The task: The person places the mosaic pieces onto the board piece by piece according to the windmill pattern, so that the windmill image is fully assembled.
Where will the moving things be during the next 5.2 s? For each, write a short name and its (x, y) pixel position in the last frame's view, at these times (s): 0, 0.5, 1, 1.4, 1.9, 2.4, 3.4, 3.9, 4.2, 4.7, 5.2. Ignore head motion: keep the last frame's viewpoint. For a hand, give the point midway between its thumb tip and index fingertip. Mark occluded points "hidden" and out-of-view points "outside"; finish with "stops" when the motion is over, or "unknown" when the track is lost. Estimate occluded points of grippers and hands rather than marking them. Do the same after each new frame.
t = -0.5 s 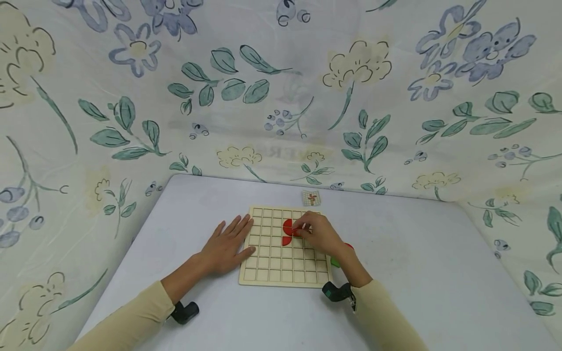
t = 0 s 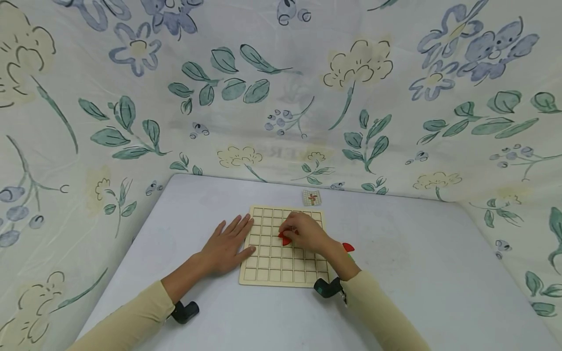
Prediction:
red quarter-circle tile: (332, 244) (332, 244) (332, 244) (332, 244) (332, 244) (332, 244) (332, 244) (332, 243) (333, 244) (332, 238) (320, 236)
right hand: (275, 234) (267, 237) (265, 242) (267, 242) (278, 243) (298, 243) (325, 243) (326, 246) (327, 248) (326, 242) (314, 237)

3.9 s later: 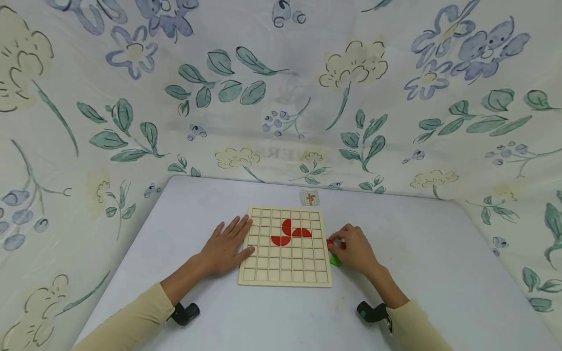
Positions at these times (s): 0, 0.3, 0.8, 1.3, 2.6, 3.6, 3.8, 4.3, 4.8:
red quarter-circle tile: (330, 243) (331, 243) (330, 237) (318, 236) (295, 238) stops
right hand: (324, 245) (325, 247) (324, 241) (313, 236) (290, 237) (294, 246) (297, 245) (314, 244) (323, 242)

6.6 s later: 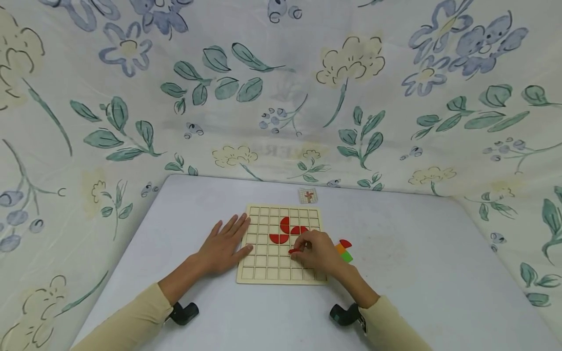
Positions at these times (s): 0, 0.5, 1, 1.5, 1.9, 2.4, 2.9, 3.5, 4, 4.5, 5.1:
red quarter-circle tile: (346, 244) (346, 244) (346, 244) (346, 244) (345, 241) (349, 243) (345, 239) (319, 240) (301, 246) (295, 250) (294, 250)
right hand: (287, 252) (289, 241) (303, 238) (326, 237) (335, 241) (339, 248) (338, 240) (312, 241) (295, 247) (290, 250) (300, 247)

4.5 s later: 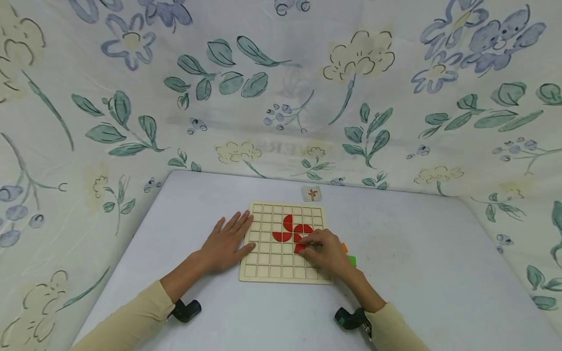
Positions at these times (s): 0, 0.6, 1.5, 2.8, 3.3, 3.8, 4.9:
green square tile: (337, 258) (337, 258) (337, 258) (330, 254) (299, 247) (281, 246) (287, 247)
right hand: (293, 248) (303, 246) (328, 249) (322, 260) (292, 252) (274, 250) (288, 252)

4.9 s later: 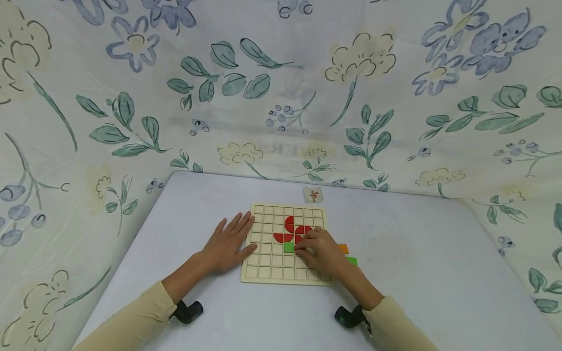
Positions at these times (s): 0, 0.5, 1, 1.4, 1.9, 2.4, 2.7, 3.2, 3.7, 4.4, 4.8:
orange square tile: (343, 249) (343, 249) (343, 249) (342, 250) (342, 249) (331, 252) (314, 254) (293, 259) (288, 260) stops
right hand: (290, 253) (288, 252) (319, 254) (333, 253) (336, 253) (324, 257) (308, 260) (288, 264) (283, 265) (290, 265) (305, 264)

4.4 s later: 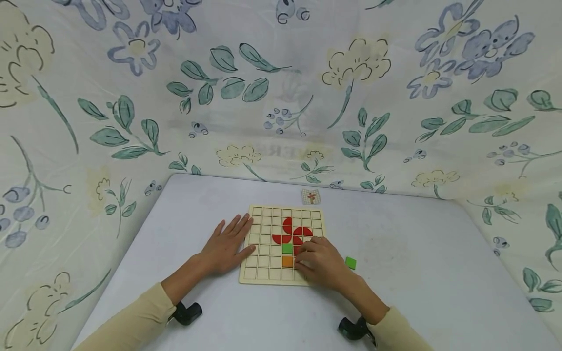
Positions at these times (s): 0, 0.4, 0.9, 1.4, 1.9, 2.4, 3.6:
green square tile: (350, 263) (350, 263) (350, 262) (351, 262) (347, 261) (315, 265) (284, 273)
right hand: (288, 266) (303, 265) (324, 261) (338, 265) (334, 263) (302, 268) (278, 277)

